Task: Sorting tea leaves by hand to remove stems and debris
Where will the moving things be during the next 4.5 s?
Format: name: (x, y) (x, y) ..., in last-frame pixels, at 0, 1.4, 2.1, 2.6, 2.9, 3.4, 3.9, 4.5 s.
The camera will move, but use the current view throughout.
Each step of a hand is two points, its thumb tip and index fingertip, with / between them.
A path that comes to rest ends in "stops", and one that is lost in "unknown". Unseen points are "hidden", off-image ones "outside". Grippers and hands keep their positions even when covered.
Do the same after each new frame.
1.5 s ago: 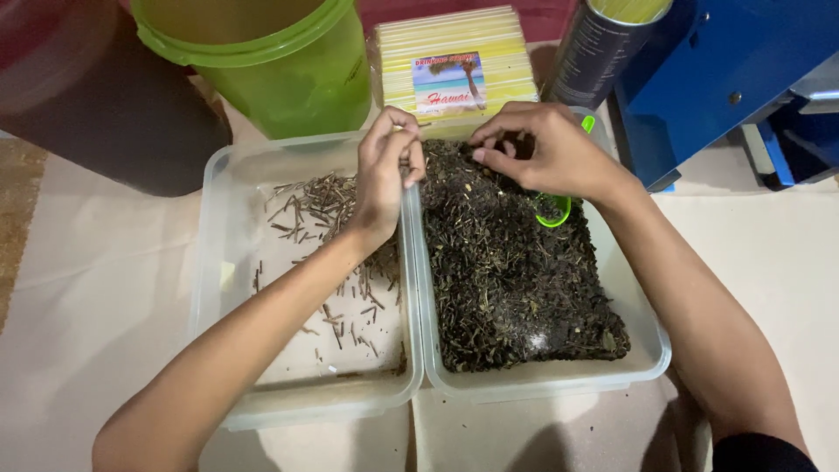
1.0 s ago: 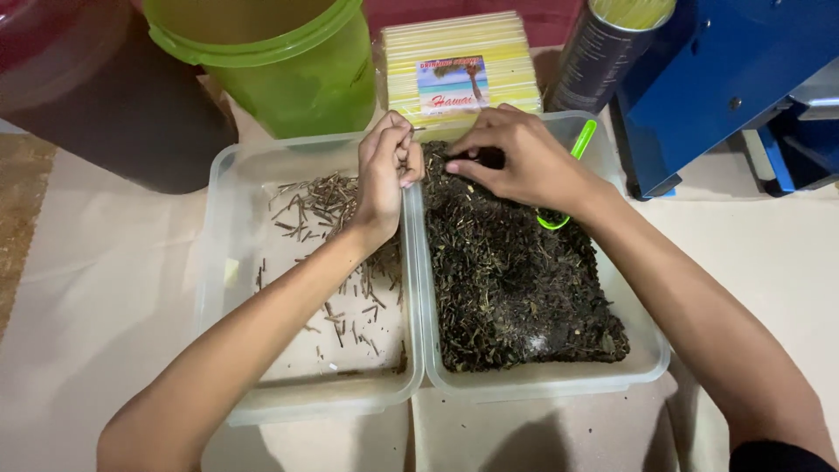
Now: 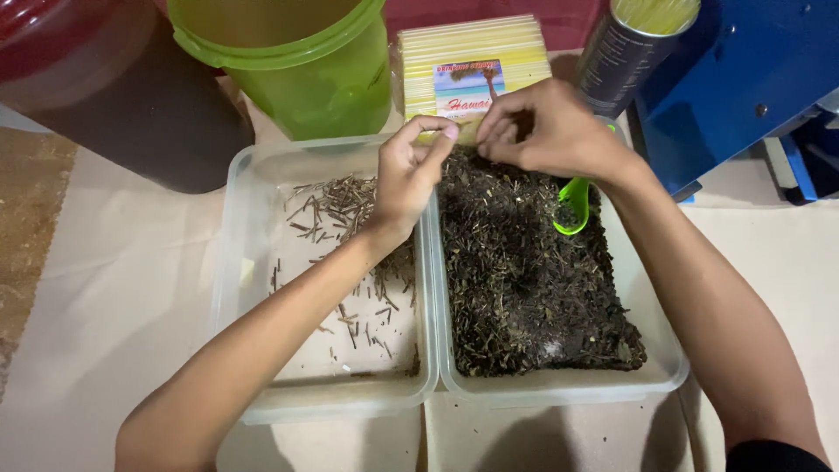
green plastic spoon: (577, 194) (577, 194) (577, 194) (577, 194) (577, 194) (588, 192) (605, 217) (620, 155)
left hand: (451, 135)/(460, 133) (480, 147)/(478, 146) (388, 208)/(379, 211) (429, 184)/(442, 150) (436, 180)/(429, 177) (421, 184)/(445, 175) (500, 183)/(496, 187) (502, 185)/(490, 195)
right hand: (490, 149)/(476, 147) (487, 152)/(481, 142) (408, 201)/(401, 193) (509, 140)/(491, 146) (515, 139)/(485, 133) (606, 178)/(585, 150) (618, 200)/(603, 186) (616, 125)/(637, 120)

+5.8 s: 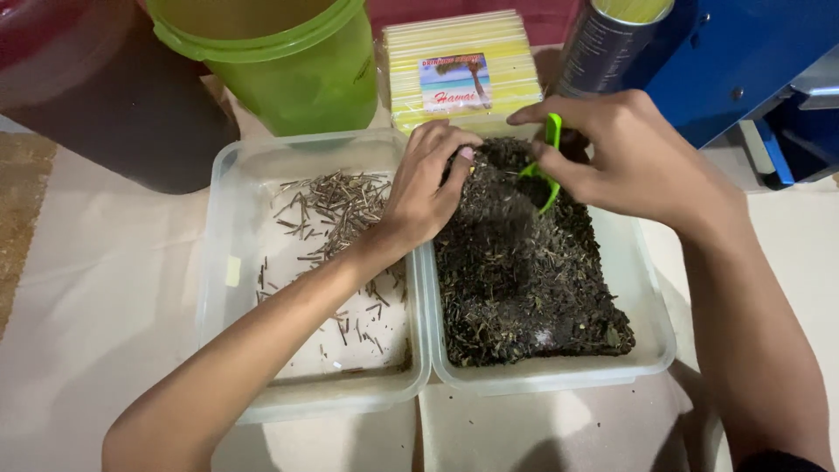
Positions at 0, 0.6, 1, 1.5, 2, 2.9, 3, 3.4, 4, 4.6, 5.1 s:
green plastic spoon: (547, 160) (508, 329) (508, 255) (542, 176) (600, 146) (615, 120) stops
left hand: (467, 154)/(479, 144) (466, 154)/(481, 153) (450, 166)/(479, 153) (450, 172)/(485, 152) (454, 167)/(480, 147) (476, 170)/(479, 146) (473, 169)/(479, 146) (492, 183)/(492, 175) (465, 154)/(470, 150) (476, 164)/(478, 158) (448, 144)/(452, 135)
right hand: (542, 143)/(525, 133) (497, 343)/(505, 335) (500, 273)/(491, 261) (522, 188)/(528, 189) (587, 121)/(588, 111) (530, 152)/(523, 125) (516, 190)/(523, 171) (513, 171)/(515, 166) (492, 180)/(485, 177) (501, 160)/(498, 157) (486, 181)/(466, 148)

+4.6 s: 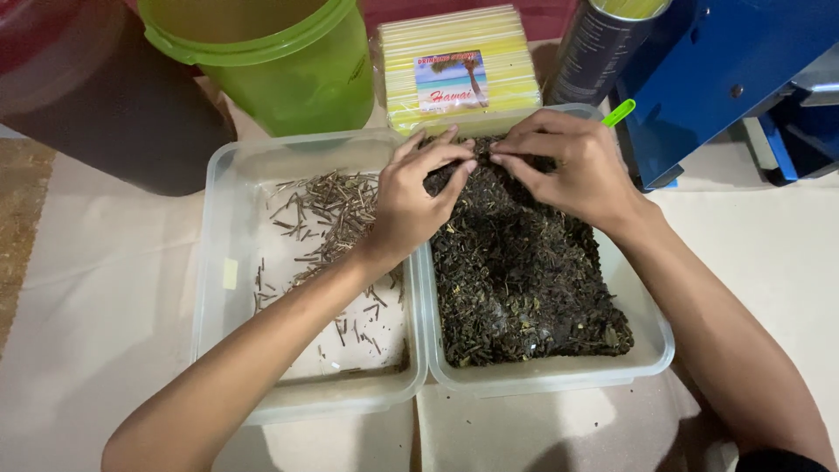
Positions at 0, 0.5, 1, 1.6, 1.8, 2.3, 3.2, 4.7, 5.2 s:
left hand: (471, 165)/(473, 158) (442, 146)/(446, 136) (450, 152)/(460, 143) (478, 178)/(480, 173) (474, 172)/(484, 169) (472, 174)/(481, 170) (474, 179)/(489, 163) (473, 174)/(487, 170) (414, 183)/(425, 172)
right hand: (496, 161)/(493, 157) (481, 182)/(461, 148) (482, 196)/(485, 192) (495, 171)/(489, 171) (495, 171)/(488, 171) (491, 176)/(491, 173) (495, 175)/(496, 178) (499, 175)/(499, 173) (443, 180)/(435, 177)

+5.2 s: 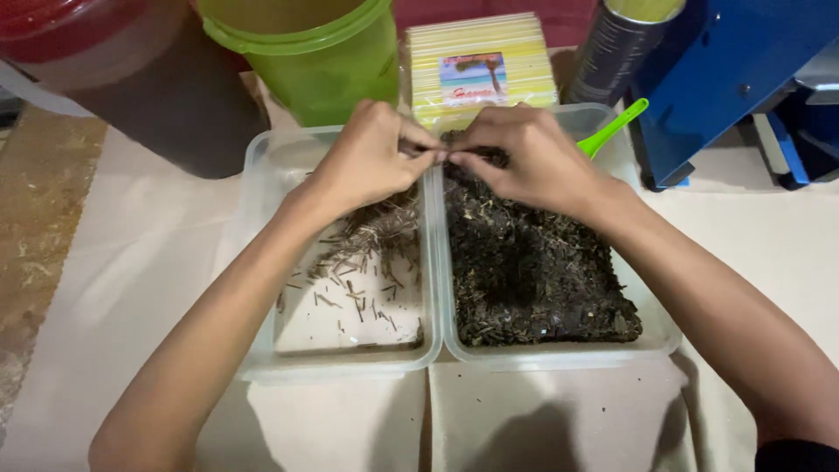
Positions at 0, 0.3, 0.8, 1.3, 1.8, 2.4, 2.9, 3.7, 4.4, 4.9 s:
left hand: (435, 165)/(446, 156) (373, 186)/(383, 171) (425, 182)/(423, 187) (457, 176)/(464, 174) (469, 179)/(481, 147) (471, 176)/(473, 176) (466, 182)/(481, 166) (467, 186)/(477, 172) stops
right hand: (462, 163)/(456, 160) (400, 185)/(393, 182) (463, 182)/(454, 168) (509, 152)/(500, 151) (520, 173)/(520, 171) (582, 175)/(588, 190) (552, 172)/(552, 171) (513, 181)/(512, 168) (511, 160)/(508, 155) (507, 179)/(502, 172)

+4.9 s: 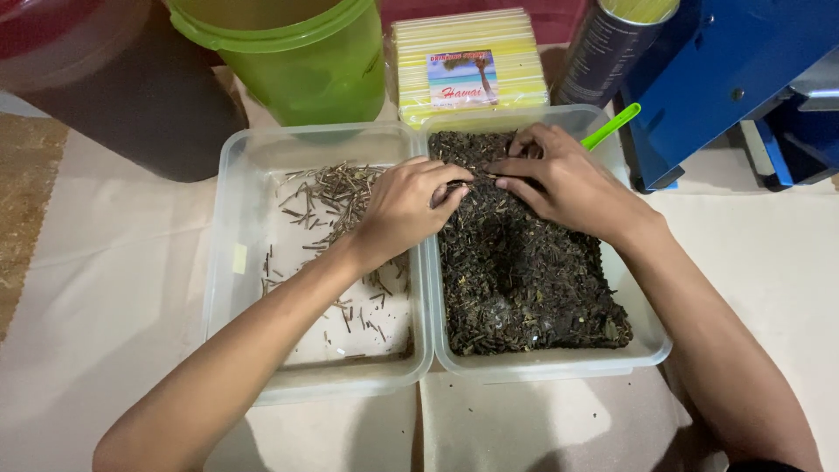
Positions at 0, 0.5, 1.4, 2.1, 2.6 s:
right hand: (500, 185)/(494, 176) (501, 180)/(498, 178) (494, 193)/(496, 197) (493, 193)/(491, 185) (496, 192)/(496, 191)

